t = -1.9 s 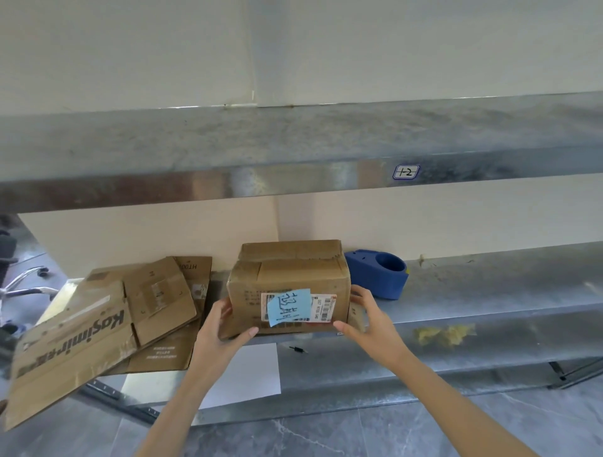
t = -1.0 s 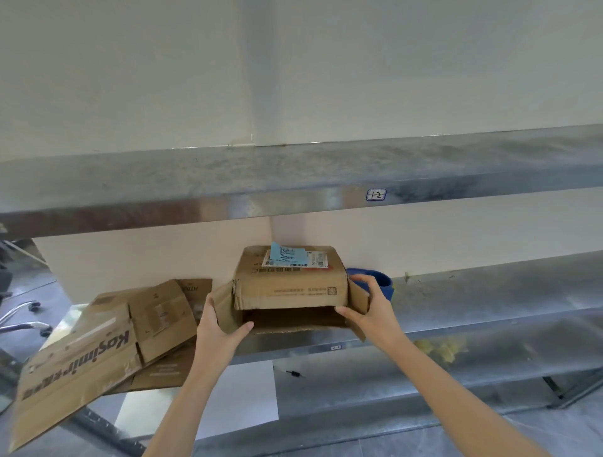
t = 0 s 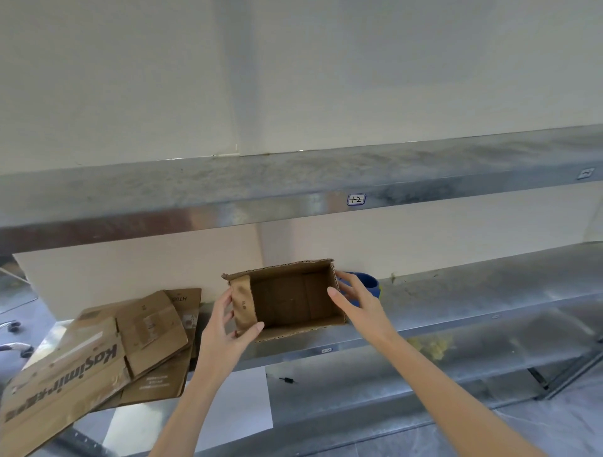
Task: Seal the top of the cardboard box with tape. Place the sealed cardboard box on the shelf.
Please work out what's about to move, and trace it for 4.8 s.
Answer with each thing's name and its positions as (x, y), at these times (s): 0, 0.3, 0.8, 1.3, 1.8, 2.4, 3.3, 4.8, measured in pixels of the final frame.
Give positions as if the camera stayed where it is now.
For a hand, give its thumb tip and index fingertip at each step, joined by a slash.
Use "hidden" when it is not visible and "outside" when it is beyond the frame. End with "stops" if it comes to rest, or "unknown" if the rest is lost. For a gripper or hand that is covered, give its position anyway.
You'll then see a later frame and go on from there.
small cardboard box with blue note: (285, 301) (292, 298) (321, 283) (472, 261) outside outside outside hidden
left hand: (262, 326)/(236, 288) (259, 322)/(240, 284) (280, 303)/(263, 265) (442, 292)/(409, 237) outside/(572, 225) outside/(588, 206) outside (419, 317)/(363, 303)
right hand: (328, 288)/(333, 272) (336, 295)/(341, 268) (364, 288)/(377, 255) (522, 272)/(534, 234) outside outside outside (422, 272)/(398, 249)

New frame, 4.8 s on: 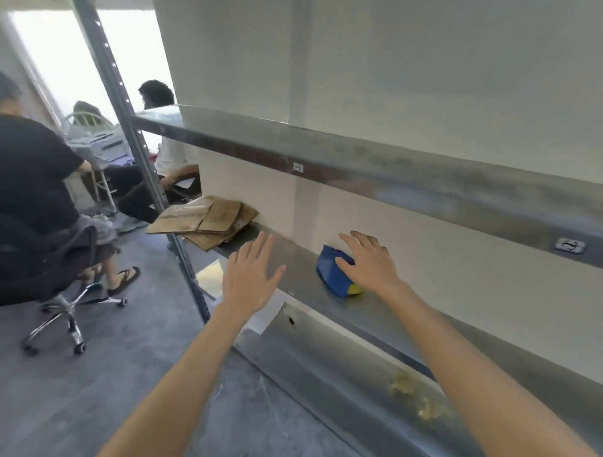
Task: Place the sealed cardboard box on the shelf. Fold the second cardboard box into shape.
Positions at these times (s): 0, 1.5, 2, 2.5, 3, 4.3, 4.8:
Kasimir cardboard box: (198, 217) (179, 206) (178, 204) (184, 178) (232, 201) (245, 209) (246, 214)
left hand: (284, 262)/(268, 238) (169, 214)/(165, 203) (170, 212)/(163, 202) (186, 189)/(182, 175) (233, 216)/(227, 193) (236, 224)/(236, 217) (242, 216)/(242, 199)
right hand: (339, 255)/(341, 232) (211, 214)/(228, 205) (205, 206)/(233, 204) (211, 191)/(242, 187) (251, 232)/(292, 208) (270, 235)/(272, 233) (279, 232)/(296, 211)

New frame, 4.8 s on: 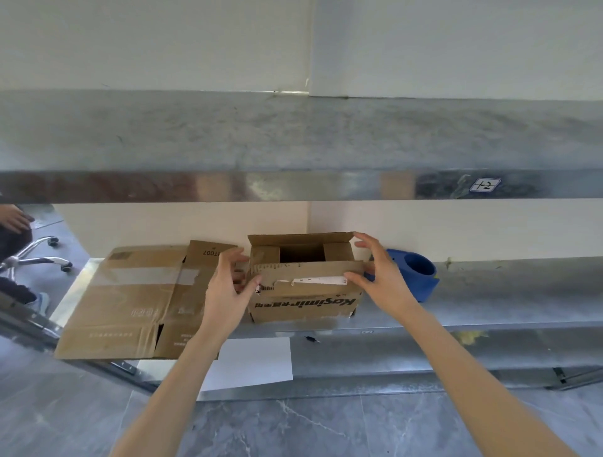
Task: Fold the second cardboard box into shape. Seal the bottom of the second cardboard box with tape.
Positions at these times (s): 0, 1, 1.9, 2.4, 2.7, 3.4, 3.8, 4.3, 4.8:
Kasimir cardboard box: (304, 278) (301, 280) (306, 279) (311, 279) (313, 279) (301, 283) (299, 285) (295, 287) (301, 287)
blue tape dispenser: (408, 274) (408, 274) (396, 276) (395, 275) (392, 276) (377, 248) (323, 252) (310, 265) (304, 255)
left hand: (262, 276)/(244, 249) (296, 281)/(293, 257) (317, 283)/(311, 265) (319, 283)/(312, 264) (308, 281)/(303, 254) (261, 279)/(264, 256) (268, 278)/(270, 263) (263, 274)/(264, 259) (254, 250)/(258, 234)
right hand: (344, 273)/(354, 232) (343, 273)/(336, 258) (396, 290)/(388, 252) (395, 282)/(384, 246) (396, 286)/(382, 249) (375, 253)/(376, 217) (315, 256)/(310, 228) (294, 275)/(287, 242) (293, 268)/(281, 236)

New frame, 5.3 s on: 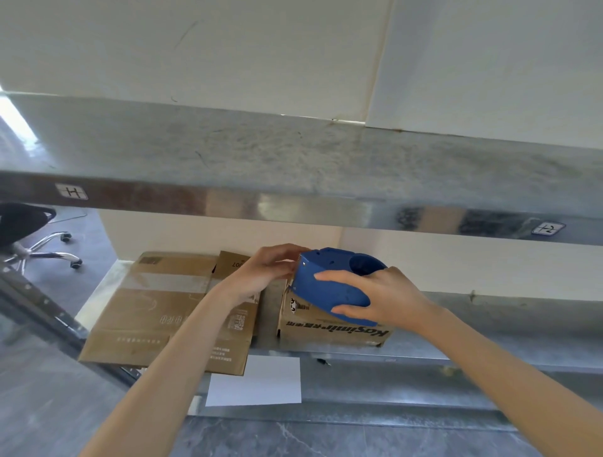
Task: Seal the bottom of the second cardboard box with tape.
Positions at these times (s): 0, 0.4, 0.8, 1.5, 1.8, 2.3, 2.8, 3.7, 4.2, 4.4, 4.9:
blue tape dispenser: (338, 285) (338, 293) (334, 294) (367, 288) (391, 289) (396, 291) (393, 290) stops
left hand: (295, 265)/(312, 254) (288, 281)/(305, 276) (288, 284)/(303, 274) (271, 268)/(277, 248) (256, 271)/(262, 248) (290, 291)/(292, 258) (286, 288)/(287, 268) (274, 287)/(281, 269) (282, 289)/(288, 277) (281, 288)/(284, 273) (280, 299)/(281, 278)
right hand: (336, 301)/(322, 267) (334, 310)/(319, 274) (330, 312)/(315, 273) (366, 302)/(346, 273) (386, 300)/(367, 270) (384, 297)/(370, 265) (378, 294)/(364, 266) stops

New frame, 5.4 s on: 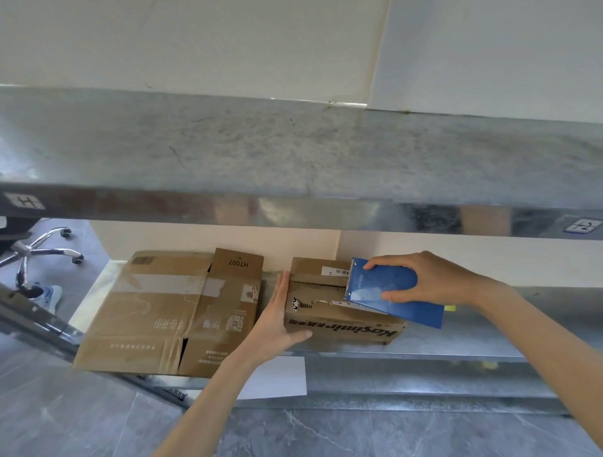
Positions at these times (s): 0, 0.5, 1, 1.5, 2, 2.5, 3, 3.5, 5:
Kasimir cardboard box: (341, 302) (332, 299) (339, 313) (342, 321) (350, 319) stops
blue tape dispenser: (396, 292) (385, 290) (399, 305) (402, 315) (424, 311) (476, 316) (471, 319) (483, 310) (447, 323)
left hand: (315, 331)/(289, 266) (335, 325)/(325, 260) (349, 340)/(338, 280) (348, 348)/(336, 286) (348, 349)/(335, 281) (349, 348)/(335, 281) (349, 349)/(336, 282) (350, 348)/(342, 285) (349, 346)/(343, 291)
right hand: (380, 294)/(364, 267) (368, 295)/(354, 265) (386, 306)/(370, 281) (391, 315)/(374, 292) (416, 311)/(396, 288) (469, 317)/(445, 293) (459, 318)/(438, 296) (470, 307)/(449, 287) (437, 319)/(428, 294)

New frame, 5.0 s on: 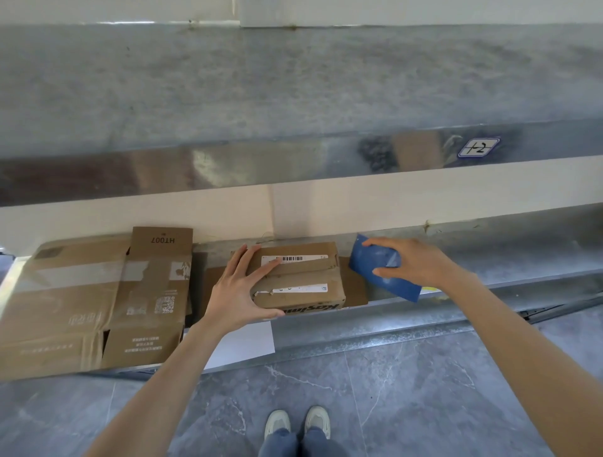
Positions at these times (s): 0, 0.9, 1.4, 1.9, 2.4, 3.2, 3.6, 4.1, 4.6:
blue tape dispenser: (386, 269) (383, 247) stops
left hand: (286, 308)/(277, 253) (286, 310)/(277, 253) (286, 310)/(277, 252) (286, 310)/(276, 252) (286, 313)/(273, 253) (272, 270)/(255, 240) (267, 273)/(232, 244) (255, 272)/(239, 246) (250, 269)/(236, 247)
right hand: (374, 267)/(365, 243) (377, 245)/(387, 222) (375, 252)/(388, 220) (356, 239)/(364, 225) (304, 260)/(310, 233) (297, 263)/(313, 231) (300, 267)/(329, 229) (303, 262)/(328, 230) (312, 255)/(323, 234)

